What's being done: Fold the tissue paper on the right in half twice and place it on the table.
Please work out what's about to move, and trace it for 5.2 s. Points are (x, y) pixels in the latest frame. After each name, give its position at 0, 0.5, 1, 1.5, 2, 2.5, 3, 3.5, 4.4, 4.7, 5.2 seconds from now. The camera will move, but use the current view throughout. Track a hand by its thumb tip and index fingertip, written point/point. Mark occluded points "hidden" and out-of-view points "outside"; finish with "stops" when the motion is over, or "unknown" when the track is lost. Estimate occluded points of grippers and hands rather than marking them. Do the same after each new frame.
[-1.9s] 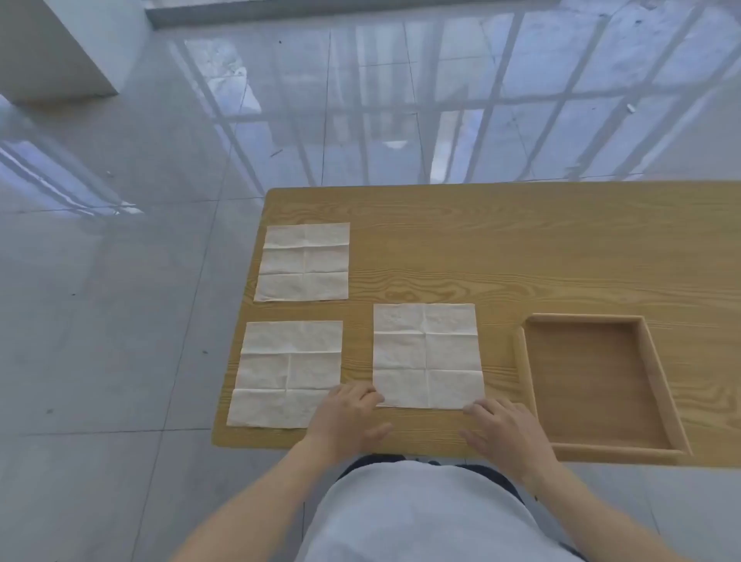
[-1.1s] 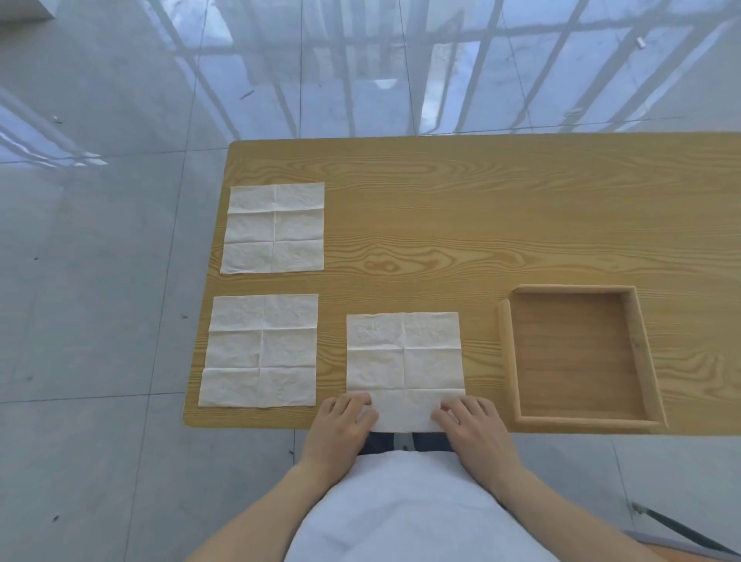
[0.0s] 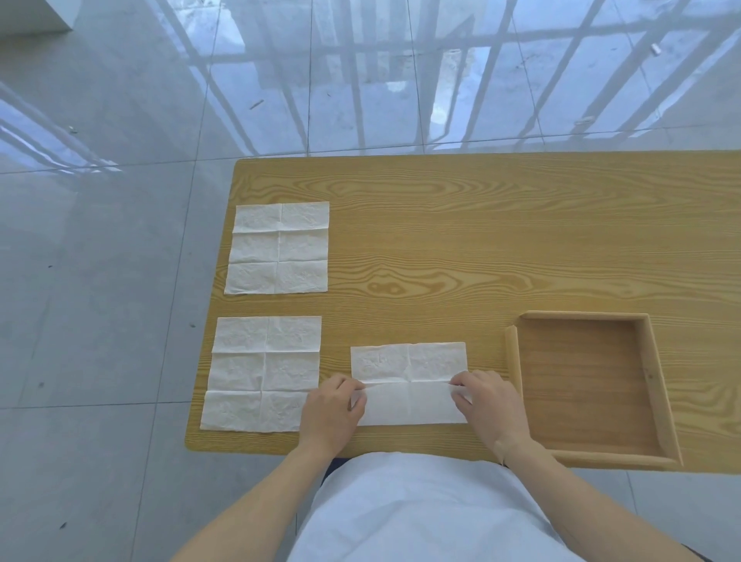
white tissue paper: (410, 384) (410, 384) (410, 388) (415, 374) (406, 359) (406, 357) (410, 359) (410, 360) (426, 357) (428, 355) (420, 357)
left hand: (360, 393)/(361, 387) (363, 395)/(364, 379) (363, 387)/(364, 388) (363, 361)/(363, 359) (357, 341)/(356, 331) (409, 382)/(396, 342) (382, 373)/(369, 336) (364, 355)/(360, 331) (416, 349)/(410, 343) (442, 358)/(434, 350) (404, 411)/(401, 370)
right hand: (460, 389)/(454, 385) (458, 404)/(451, 383) (450, 390)/(451, 389) (458, 367)/(459, 364) (455, 357)/(456, 335) (406, 393)/(414, 354) (436, 384)/(457, 347) (443, 402)/(471, 363) (443, 408)/(468, 366) (446, 409)/(467, 365) (441, 432)/(442, 382)

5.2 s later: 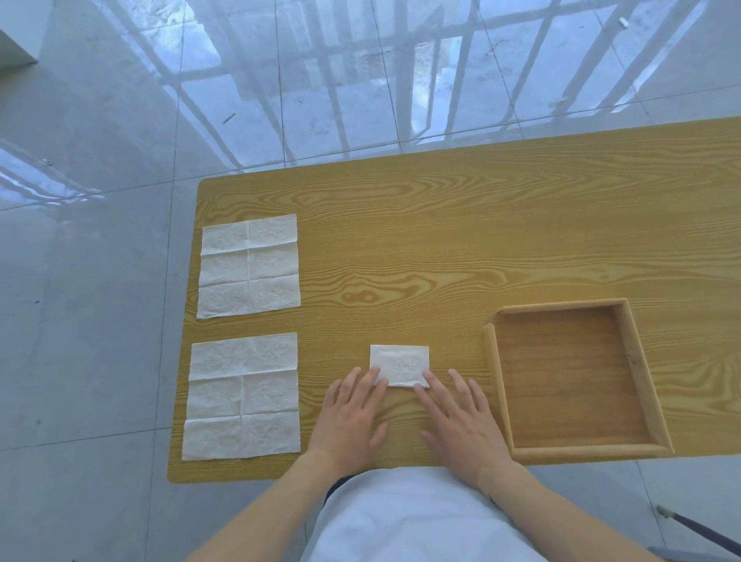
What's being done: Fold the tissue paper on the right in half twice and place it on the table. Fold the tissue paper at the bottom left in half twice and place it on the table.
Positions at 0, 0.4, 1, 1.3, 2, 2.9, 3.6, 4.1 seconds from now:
white tissue paper: (399, 365) (396, 349) stops
white tissue paper: (242, 394) (242, 394) (242, 394) (242, 394) (247, 398) (240, 414) (252, 410) (250, 413)
left hand: (386, 423)/(381, 381) (382, 401)/(376, 360) (350, 451)/(338, 425) (288, 473)/(281, 448) (202, 492)/(205, 452) (187, 456)/(189, 451) (194, 421)/(195, 404) (201, 418)/(204, 413)
right hand: (427, 441)/(424, 389) (421, 409)/(418, 368) (388, 432)/(389, 414) (347, 443)/(352, 422) (284, 495)/(278, 454) (277, 455)/(274, 456) (289, 421)/(291, 398) (278, 412)/(281, 408)

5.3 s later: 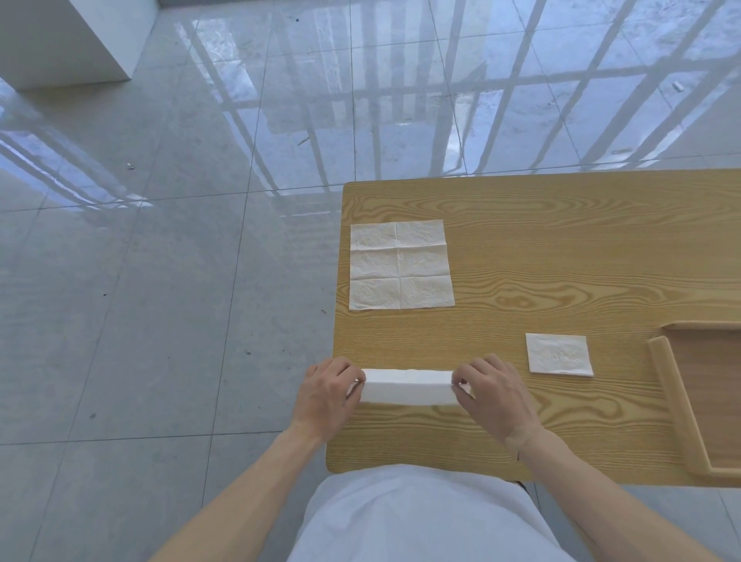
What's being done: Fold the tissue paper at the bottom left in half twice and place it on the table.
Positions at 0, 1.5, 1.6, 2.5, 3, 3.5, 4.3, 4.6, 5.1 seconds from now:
white tissue paper: (408, 386) (416, 410) (410, 412) (410, 412) (419, 412) (442, 411) (432, 415) stops
left hand: (357, 385)/(358, 384) (376, 435)/(368, 391) (366, 436)/(358, 391) (357, 412)/(355, 400) (390, 406)/(383, 399) (451, 416)/(440, 406) (407, 401)/(409, 390) (402, 411)/(412, 400) (406, 412)/(405, 409)
right hand: (459, 385)/(461, 387) (453, 439)/(468, 393) (460, 439)/(475, 393) (455, 449)/(477, 392) (454, 448)/(477, 391) (474, 459)/(478, 397) (450, 421)/(455, 397) (452, 416)/(451, 397) (450, 421)/(449, 413)

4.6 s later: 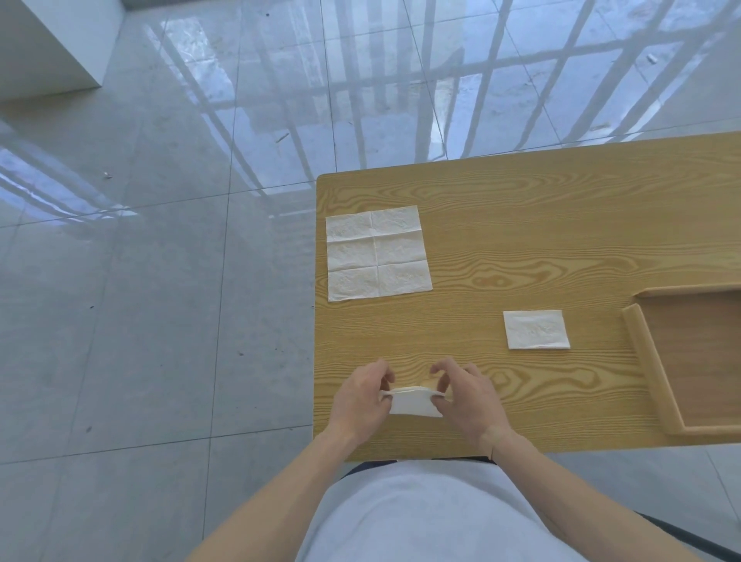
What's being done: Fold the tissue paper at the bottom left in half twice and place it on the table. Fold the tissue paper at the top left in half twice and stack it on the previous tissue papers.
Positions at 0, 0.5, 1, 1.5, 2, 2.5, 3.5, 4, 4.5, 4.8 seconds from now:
white tissue paper: (413, 401) (412, 397) (512, 368) (594, 333) (579, 314) (571, 311) (572, 316) (524, 300) stops
left hand: (385, 397)/(393, 385) (389, 398)/(388, 394) (462, 375)/(458, 376) (522, 344)/(525, 346) (513, 331)/(514, 332) (509, 330)/(510, 330) (509, 332)/(505, 333) (418, 334)/(411, 331) (340, 307)/(338, 296) (343, 303)/(340, 298)
right hand: (433, 397)/(431, 379) (431, 402)/(430, 395) (514, 377)/(518, 375) (587, 339)/(583, 336) (574, 329)/(573, 325) (565, 328)/(566, 324) (569, 328)/(575, 322) (512, 316)/(511, 313) (421, 296)/(413, 279) (418, 314)/(413, 292)

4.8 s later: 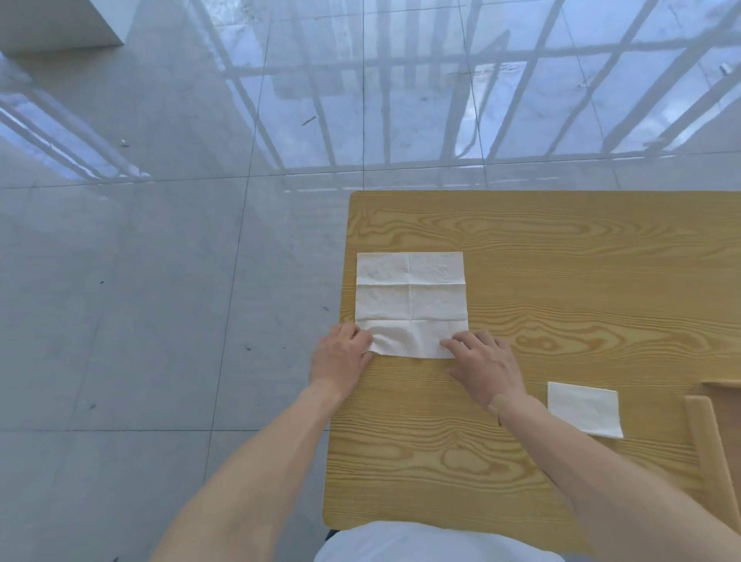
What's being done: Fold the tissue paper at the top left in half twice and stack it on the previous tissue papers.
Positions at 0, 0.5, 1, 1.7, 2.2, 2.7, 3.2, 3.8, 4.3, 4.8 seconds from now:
white tissue paper: (410, 304) (424, 383) (420, 385) (420, 372) (420, 371) (422, 374) (427, 356) (424, 389) stops
left hand: (369, 349)/(366, 342) (373, 429)/(373, 431) (371, 436)/(372, 436) (367, 384)/(368, 373) (369, 381)/(365, 363) (376, 371)/(374, 367) (366, 364)/(372, 361) (372, 411)/(382, 395) (418, 413)/(403, 369) (388, 399)/(373, 360)
right hand: (452, 372)/(447, 345) (459, 465)/(464, 439) (473, 450)/(474, 447) (468, 381)/(463, 373) (466, 385)/(464, 357) (463, 377)/(463, 374) (481, 374)/(479, 372) (472, 422)/(466, 396) (443, 419)/(459, 375) (466, 427)/(489, 381)

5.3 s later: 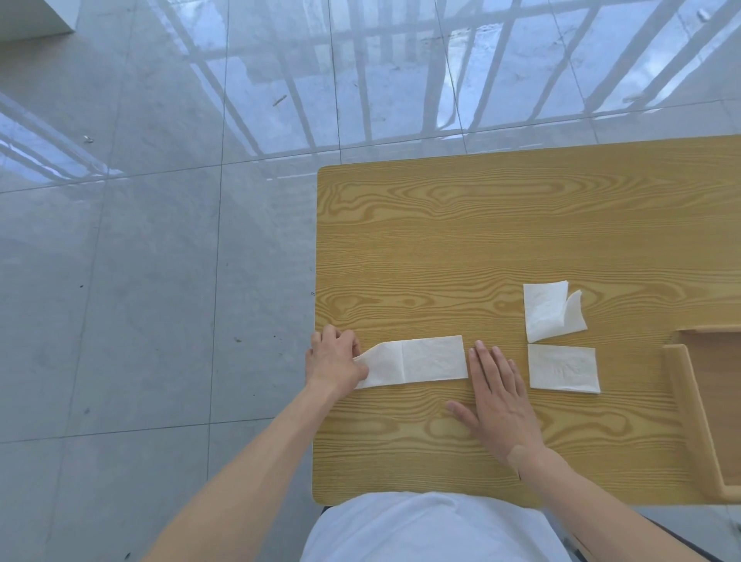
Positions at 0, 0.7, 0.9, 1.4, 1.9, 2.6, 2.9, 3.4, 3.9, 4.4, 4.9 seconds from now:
white tissue paper: (409, 360) (440, 360) (452, 360) (433, 358) (432, 364) (519, 395) (574, 387) (575, 368) stops
left hand: (356, 367)/(356, 357) (431, 352)/(426, 334) (456, 346)/(450, 331) (413, 357)/(401, 335) (407, 358)/(410, 343) (495, 381)/(491, 377) (540, 376)/(537, 370) (544, 367)/(542, 350) (538, 368)/(535, 353) (535, 365)/(535, 355) (541, 360)/(533, 351)
right hand: (450, 400)/(476, 353) (449, 399)/(475, 350) (454, 404)/(476, 356) (452, 368)/(462, 328) (451, 367)/(455, 345) (541, 399)/(544, 394) (593, 386)/(601, 381) (600, 369)/(603, 369) (592, 366)/(601, 368) (590, 366)/(602, 371) (597, 359)/(609, 366)

